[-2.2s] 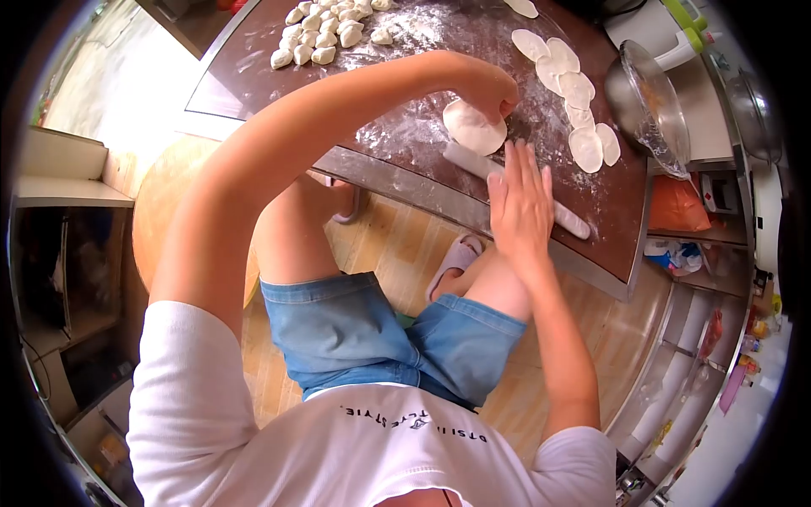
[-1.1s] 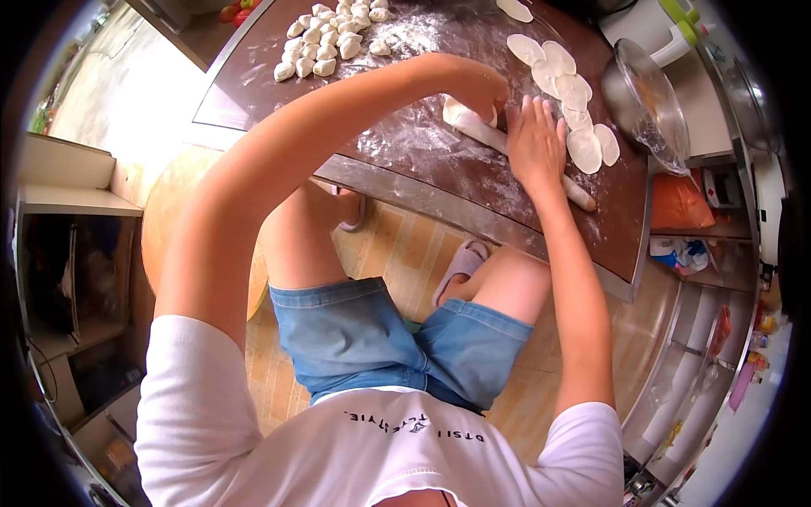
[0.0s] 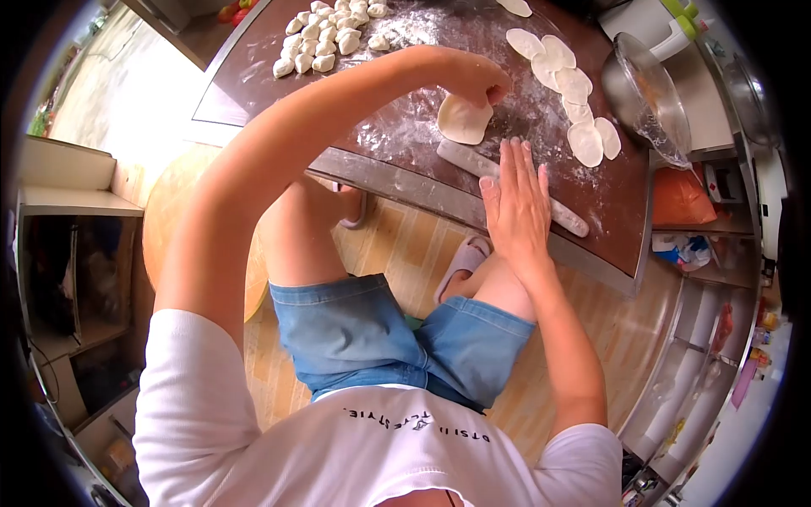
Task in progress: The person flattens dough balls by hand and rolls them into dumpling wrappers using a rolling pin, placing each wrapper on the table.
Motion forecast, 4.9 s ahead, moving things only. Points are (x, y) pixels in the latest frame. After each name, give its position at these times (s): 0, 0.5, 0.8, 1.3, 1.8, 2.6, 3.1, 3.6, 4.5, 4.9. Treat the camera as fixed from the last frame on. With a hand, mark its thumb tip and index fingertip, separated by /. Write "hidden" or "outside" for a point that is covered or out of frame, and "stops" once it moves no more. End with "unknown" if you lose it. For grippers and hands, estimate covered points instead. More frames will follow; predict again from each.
wooden rolling pin: (513, 188) (520, 163) (516, 188) (520, 193) (528, 206) (524, 203) (524, 203) (523, 203) (557, 195) (583, 215)
round dumpling wrapper: (465, 118) (467, 112) (466, 134) (457, 150) (503, 22) stops
piece of white dough: (379, 43) (379, 43) (379, 43) (379, 43) (379, 43) (379, 43) (441, 80) (464, 118) hidden hidden
left hand: (482, 116)/(489, 110) (483, 102)/(479, 95) (486, 117)/(485, 112) (472, 146)/(474, 133) outside (423, 73)/(428, 61) (444, 81)/(449, 73) (463, 120)/(474, 114) (517, 131)/(513, 82) (586, 136)/(588, 124)
right hand: (483, 180)/(510, 147) (502, 118)/(526, 98) (480, 186)/(510, 146) (518, 207)/(525, 177) (526, 222)/(532, 192) (525, 219)/(530, 189) unknown

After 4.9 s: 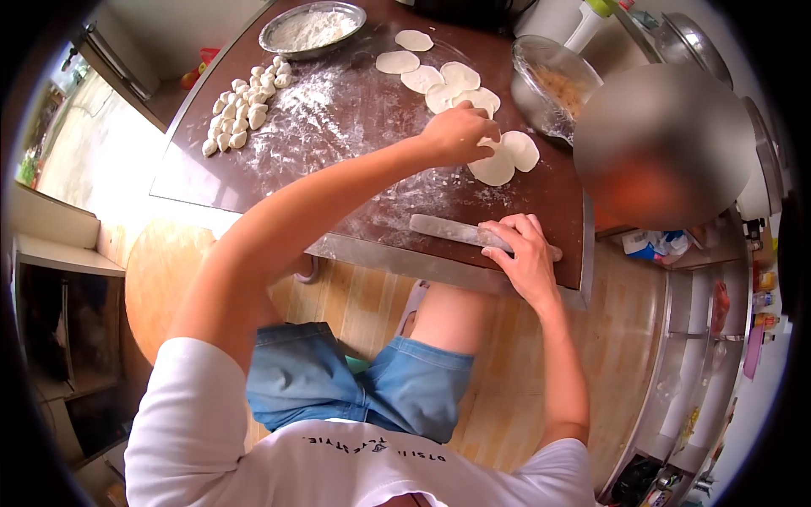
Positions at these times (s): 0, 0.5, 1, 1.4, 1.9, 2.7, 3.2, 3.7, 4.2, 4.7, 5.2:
wooden rolling pin: (485, 237) (488, 238) (482, 236) (440, 216) (427, 209) (427, 219) (427, 207) (418, 183) (420, 179) (417, 186) (419, 198)
piece of white dough: hidden hidden (342, 187) (337, 188) (351, 197) (359, 189) (358, 184) (352, 177) (352, 171) (348, 178) (359, 178)
round dumpling wrapper: (492, 164) (489, 162) (432, 102) (357, 77) stops
left hand: (482, 155)/(485, 142) (495, 151)/(496, 140) (433, 83)/(429, 75) (335, 179)/(342, 169) (357, 180)/(363, 177) (370, 183)/(366, 177) (368, 173)/(369, 169) stops
right hand: (489, 252)/(489, 226) (490, 251)/(489, 225) (484, 250)/(483, 224) (439, 230)/(423, 202) (388, 187)/(403, 155) (390, 200)/(408, 169) (392, 176)/(408, 150) (394, 148)/(413, 128) (390, 142)/(411, 126) (394, 156)/(412, 135) (392, 175)/(411, 152)

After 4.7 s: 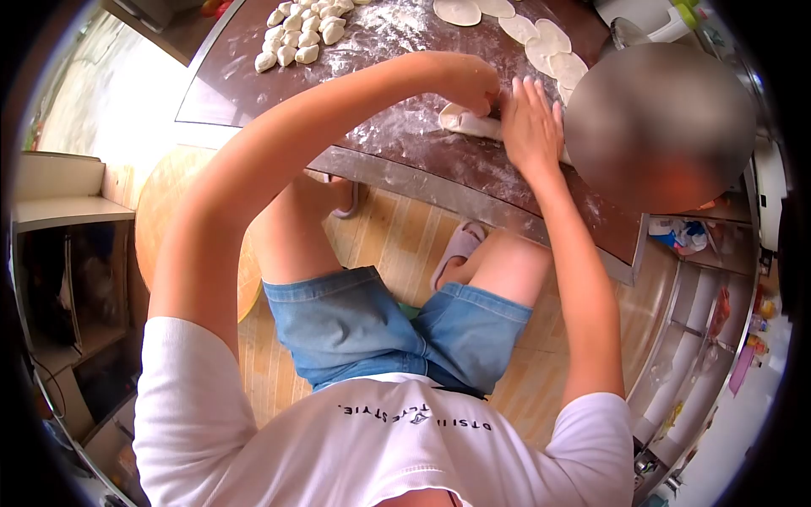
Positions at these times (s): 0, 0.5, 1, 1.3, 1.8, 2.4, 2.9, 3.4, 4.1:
wooden rolling pin: (522, 139) (527, 153) (529, 169) (521, 126) (529, 140) (529, 167) (529, 144) (527, 180) (527, 174)
piece of white dough: (457, 117) (469, 118) (467, 117) (457, 103) (464, 109) (474, 128) (466, 112) (481, 118) (475, 119)
right hand: (505, 104)/(522, 85) (505, 123)/(521, 103) (504, 138)/(518, 116) (504, 89)/(519, 75) (503, 101)/(518, 83) (513, 142)/(525, 120) (510, 102)/(528, 85) (503, 171)/(522, 142) (505, 159)/(523, 133)

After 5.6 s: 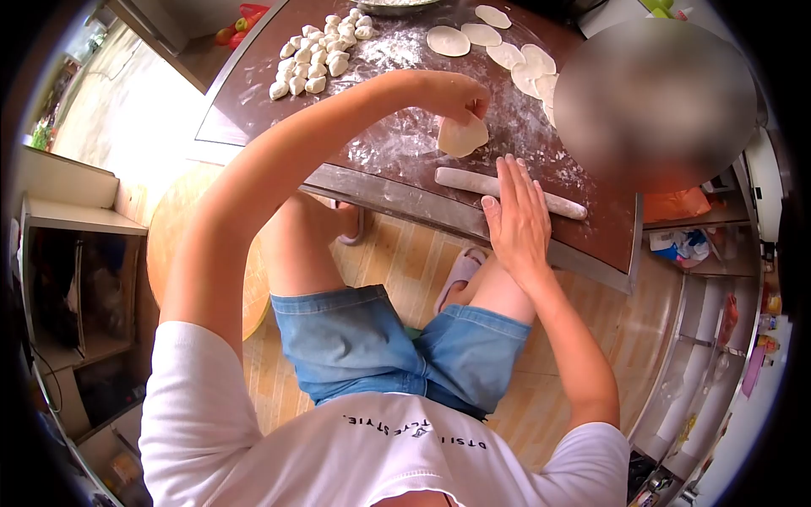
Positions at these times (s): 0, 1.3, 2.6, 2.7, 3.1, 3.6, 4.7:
wooden rolling pin: (512, 193) (512, 160) (510, 151) (511, 152) (510, 167) (507, 188) (506, 181)
piece of white dough: (463, 134) (450, 136) stops
right hand: (486, 196)/(506, 161) (489, 124)/(506, 107) (489, 112)/(505, 98) (489, 117)/(505, 102) (488, 137)/(503, 118) (484, 179)/(499, 153) (483, 161)/(499, 136)

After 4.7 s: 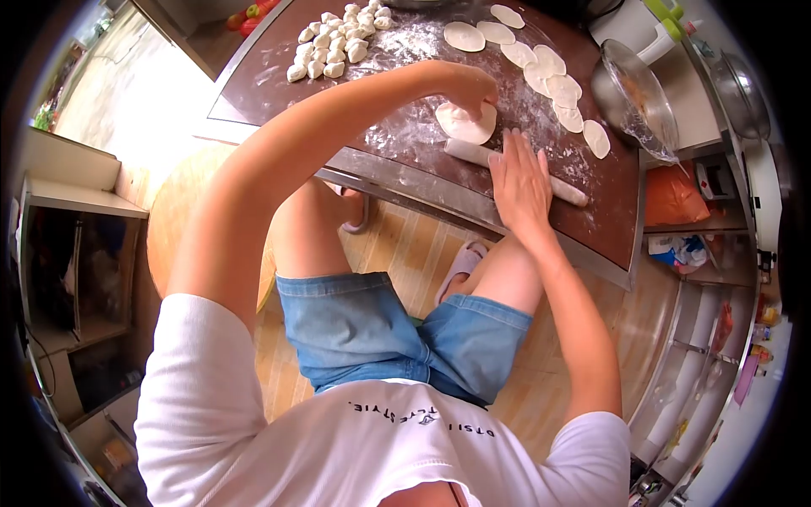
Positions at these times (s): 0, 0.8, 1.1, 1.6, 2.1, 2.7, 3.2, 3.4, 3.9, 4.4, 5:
wooden rolling pin: (517, 172) (520, 162) (516, 170) (519, 156) (519, 158) (519, 159) (517, 159) (514, 175) (516, 176) (517, 180) (514, 139)
right hand: (496, 152)/(512, 129) (499, 132)/(515, 112) (497, 148)/(513, 128) (497, 126)/(516, 111) unknown

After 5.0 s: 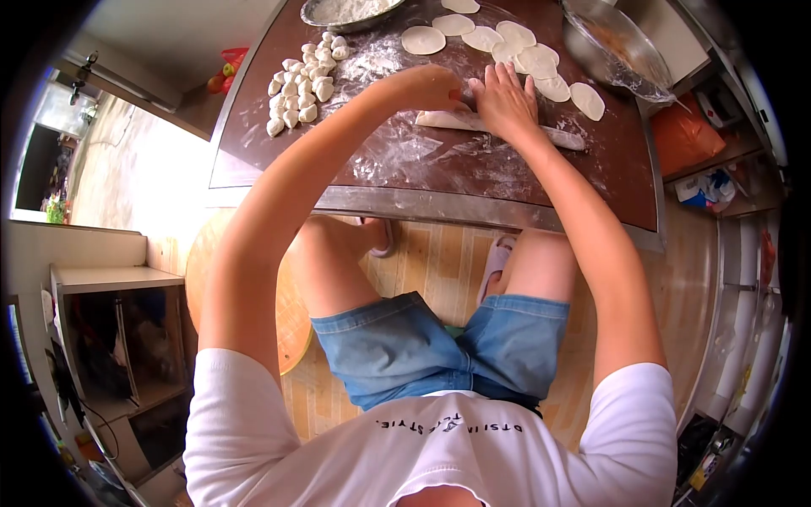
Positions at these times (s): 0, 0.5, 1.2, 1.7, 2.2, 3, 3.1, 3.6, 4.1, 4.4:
wooden rolling pin: (501, 128) (507, 177) (506, 174) (500, 125) (506, 187) (534, 170) stops
piece of white dough: (442, 117) (443, 125) (448, 123) (441, 111) (451, 120) (597, 131) stops
small dough ball: hidden hidden hidden hidden hidden hidden hidden (335, 94) (357, 92) (387, 80)
left hand: (455, 111)/(450, 102) (452, 118)/(458, 108) (457, 116)/(457, 106) (454, 110)/(449, 100) (460, 116)/(465, 100) (364, 40)/(365, 39) (352, 52)/(352, 50) (337, 99)/(342, 87) (360, 98)/(370, 86) (393, 83)/(391, 74)
right hand: (472, 87)/(493, 71) (475, 184)/(494, 145) (474, 175)/(492, 139) (470, 84)/(487, 68) (499, 199)/(495, 168) (530, 183)/(523, 154) (534, 181)/(525, 150) stops

